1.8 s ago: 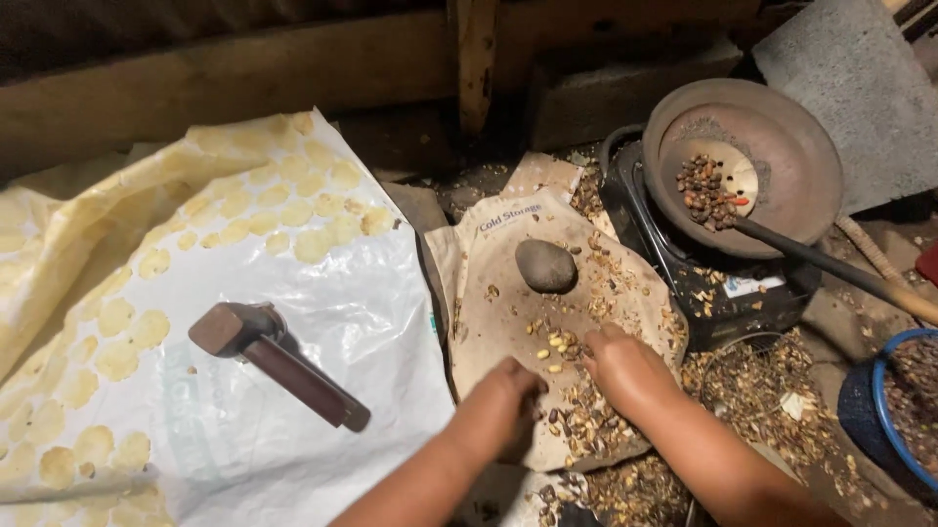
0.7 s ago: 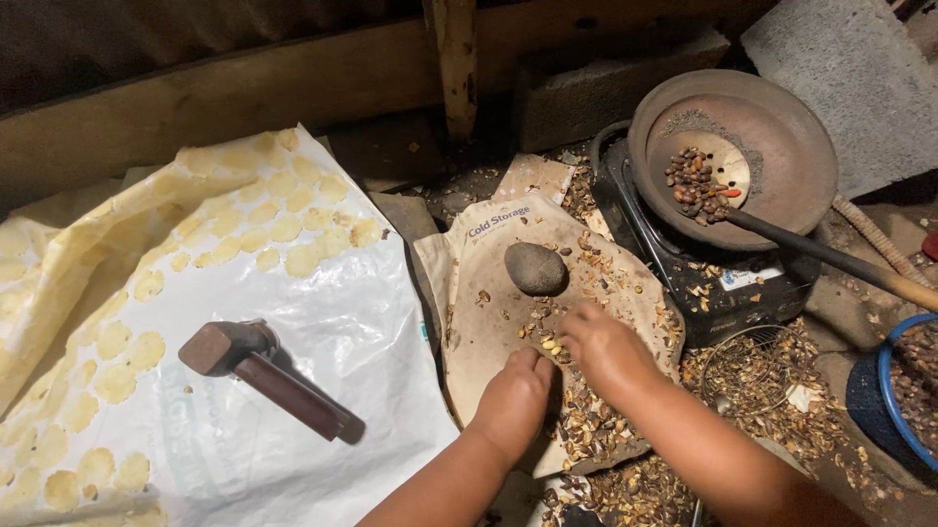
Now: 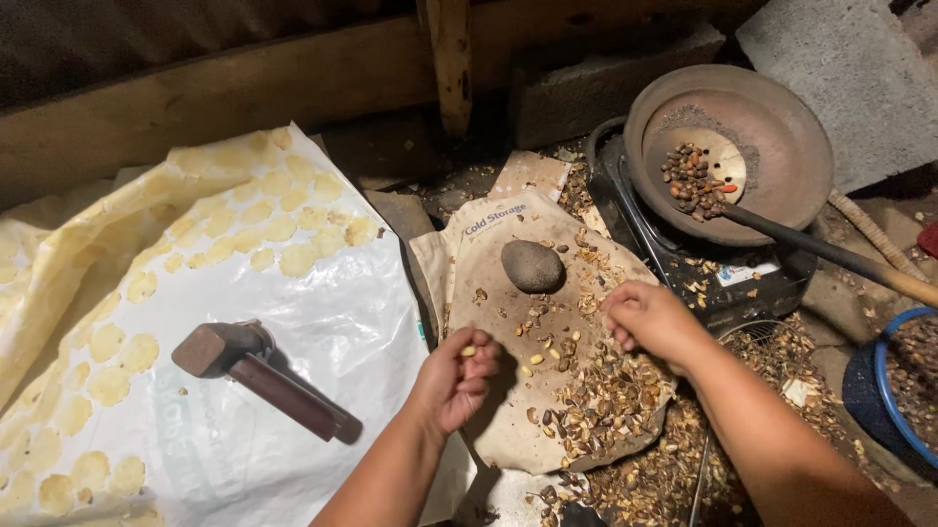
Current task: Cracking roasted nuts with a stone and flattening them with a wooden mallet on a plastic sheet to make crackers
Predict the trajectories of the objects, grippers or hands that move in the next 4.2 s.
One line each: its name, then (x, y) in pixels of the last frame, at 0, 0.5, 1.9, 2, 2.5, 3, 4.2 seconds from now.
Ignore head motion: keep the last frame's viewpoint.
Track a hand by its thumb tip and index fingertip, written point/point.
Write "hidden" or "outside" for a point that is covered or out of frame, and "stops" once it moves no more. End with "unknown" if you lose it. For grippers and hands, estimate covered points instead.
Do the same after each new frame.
wooden mallet: (258, 373) (258, 373) (258, 373) (258, 373) (387, 341) (364, 263) (359, 227)
handful of pale shelled kernels: (469, 351) hidden hidden (211, 174) hidden hidden hidden
left hand: (472, 327)/(478, 342) (528, 372)/(527, 375) (281, 137)/(303, 146) (123, 124)/(197, 144) (307, 282)/(318, 270) (333, 271)/(329, 269) (310, 276)/(308, 275)
right hand: (610, 311)/(602, 312) (575, 345)/(562, 338) (317, 360)/(337, 332) (275, 362)/(309, 334) (377, 366)/(406, 352) (354, 281)/(392, 277) (347, 248)/(392, 251)

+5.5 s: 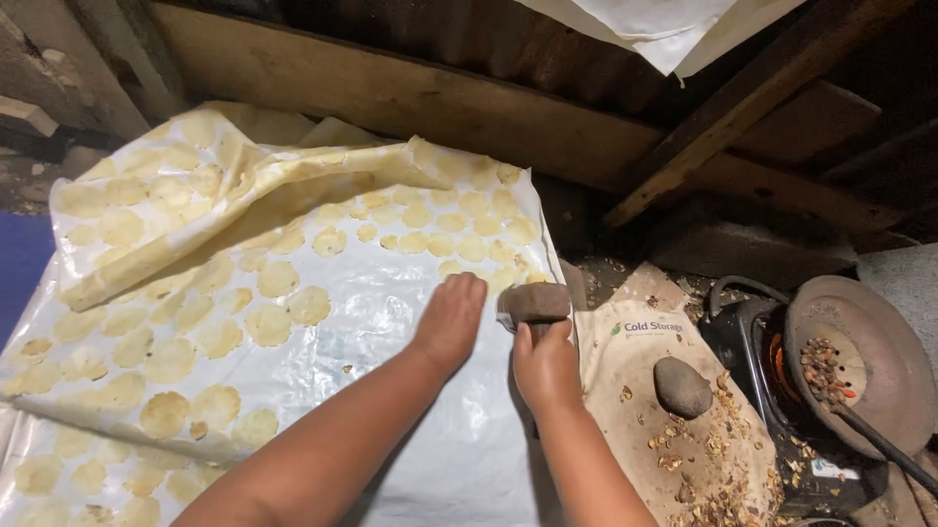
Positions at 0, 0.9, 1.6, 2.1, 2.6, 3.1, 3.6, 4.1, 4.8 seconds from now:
wooden mallet: (535, 313) (616, 280) (640, 256) (565, 291) (519, 295) (591, 214) (492, 264) (489, 270) (488, 311)
left hand: (486, 298)/(482, 295) (484, 329)/(473, 311) (488, 364)/(501, 343) (463, 307)/(464, 281) (464, 353)/(460, 319) (449, 300)/(453, 262) (413, 295)/(379, 251) (421, 289)/(391, 251) (416, 289)/(387, 248)
right hand: (522, 329)/(548, 337) (579, 296)/(568, 319) (631, 262)/(652, 298) (544, 314)/(559, 302) (506, 303)/(537, 315) (565, 235)/(599, 228) (478, 271)/(515, 268) (473, 277)/(509, 277) (727, 458)/(719, 455)

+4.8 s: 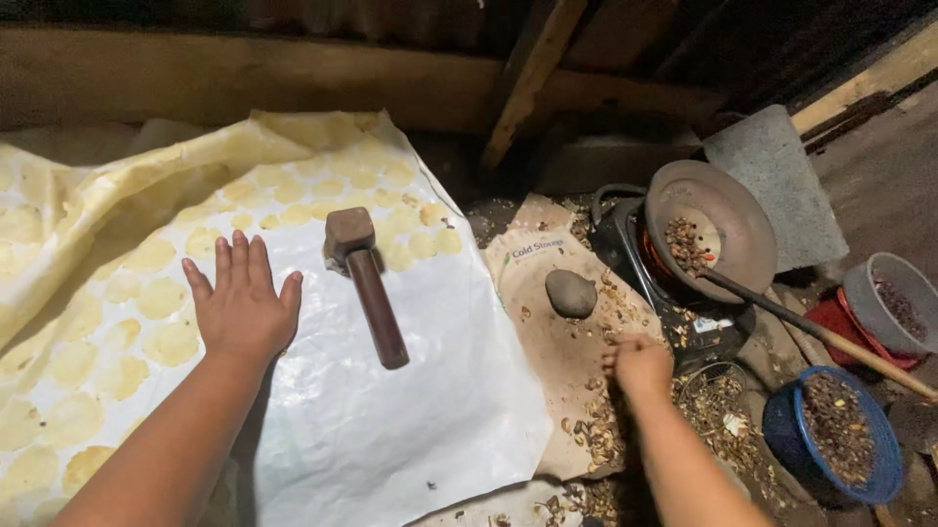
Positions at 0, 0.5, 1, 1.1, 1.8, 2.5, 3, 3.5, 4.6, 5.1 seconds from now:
long-handled ladle: (784, 315) (796, 307) (797, 316) (805, 317) (800, 315) (805, 316) (810, 313) (799, 306) (792, 302) (792, 302)
left hand: (296, 270)/(254, 238) (382, 355)/(360, 333) (552, 405)/(582, 363) (561, 410)/(591, 369) (584, 408)/(597, 378) (595, 435)/(616, 412) (595, 433)/(615, 414) (635, 454)/(646, 438) (610, 327)/(610, 320) (540, 337)/(557, 339)
right hand: (617, 335)/(613, 335) (826, 350)/(855, 332) (844, 360)/(819, 344) (848, 358)/(819, 346) (847, 359)/(822, 344) (858, 362)/(837, 350) (860, 358)/(833, 342) (848, 340)/(833, 329) (701, 231)/(692, 232) (566, 316)/(565, 267)

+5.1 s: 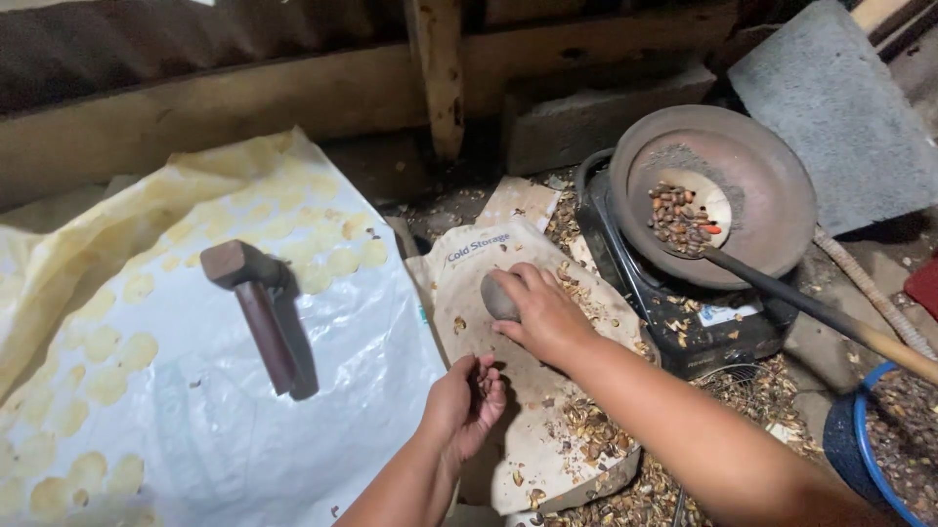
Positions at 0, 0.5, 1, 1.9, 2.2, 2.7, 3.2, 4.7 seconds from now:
round dark stone: (503, 294) (621, 375) (554, 361) (535, 362) (561, 347) (529, 355) (544, 358) (528, 346)
left hand: (474, 357)/(492, 358) (547, 371)/(554, 359) (537, 376)/(531, 355) (513, 369)/(514, 347) (514, 358)/(513, 350) (506, 366)/(502, 347) (513, 355)/(506, 349) (503, 352)/(491, 345)
right hand: (497, 332)/(496, 274) (608, 386)/(619, 349) (552, 375)/(555, 338) (536, 383)/(533, 346) (546, 358)/(555, 324) (530, 377)/(525, 343) (543, 370)/(545, 330) (522, 363)/(520, 326)

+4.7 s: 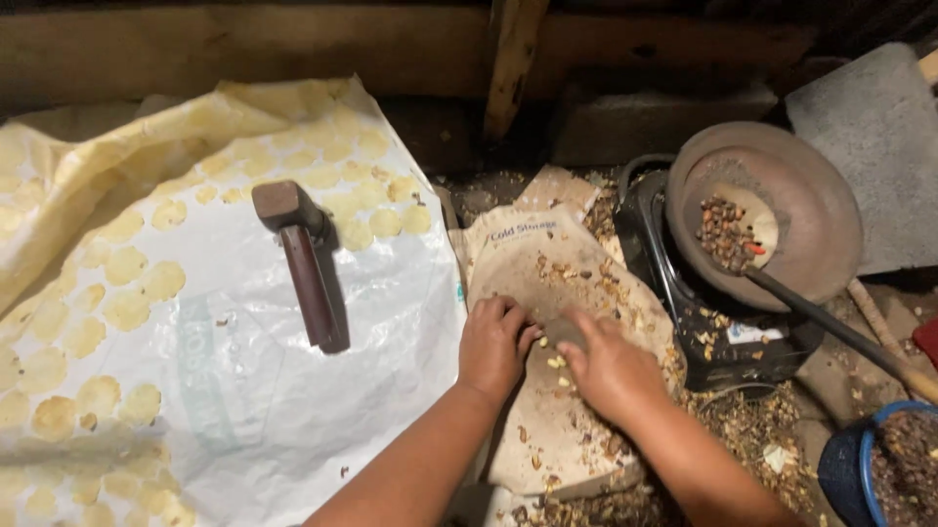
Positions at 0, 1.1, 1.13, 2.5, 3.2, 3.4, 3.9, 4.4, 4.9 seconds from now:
round dark stone: (564, 331) (535, 321) (534, 321) (517, 307) (533, 318) (585, 311) (571, 287) (580, 290) (580, 290)
left hand: (537, 333)/(526, 324) (519, 336)/(519, 307) (515, 336)/(517, 310) (499, 352)/(485, 318) (504, 328)/(501, 310) (545, 327)/(541, 291) (538, 355)/(517, 314) (530, 353)/(532, 337) (534, 342)/(548, 335)
right hand: (561, 346)/(561, 310) (536, 338)/(537, 308) (536, 338)/(538, 305) (518, 329)/(517, 292) (535, 336)/(531, 301) (580, 330)/(584, 294) (566, 316)/(556, 282) (596, 368)/(592, 366) (594, 370)/(584, 355)

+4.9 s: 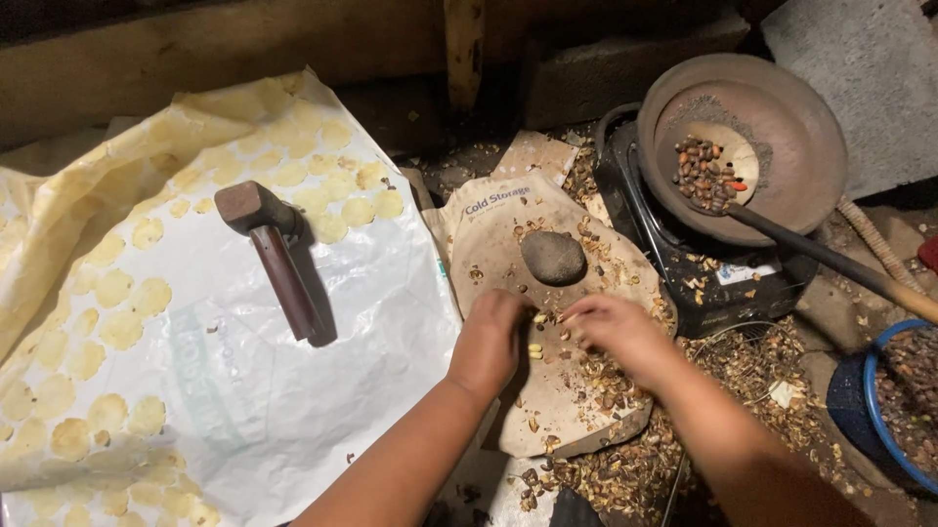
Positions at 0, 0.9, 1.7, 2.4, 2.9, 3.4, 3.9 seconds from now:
handful of pale shelled kernels: (536, 337) (536, 337) (536, 337) (536, 337) (470, 334) (509, 350) (478, 325)
left hand: (516, 317)/(529, 308) (528, 333)/(536, 317) (491, 311)/(486, 310) (491, 298)/(489, 303) (477, 312)/(483, 328) (521, 361)/(526, 355) (481, 306)/(490, 312)
right hand: (577, 337)/(567, 324) (575, 332)/(580, 329) (572, 319)/(574, 327) (520, 319)/(520, 311) (538, 345)/(535, 339) (603, 316)/(590, 303) (567, 330)/(573, 322)

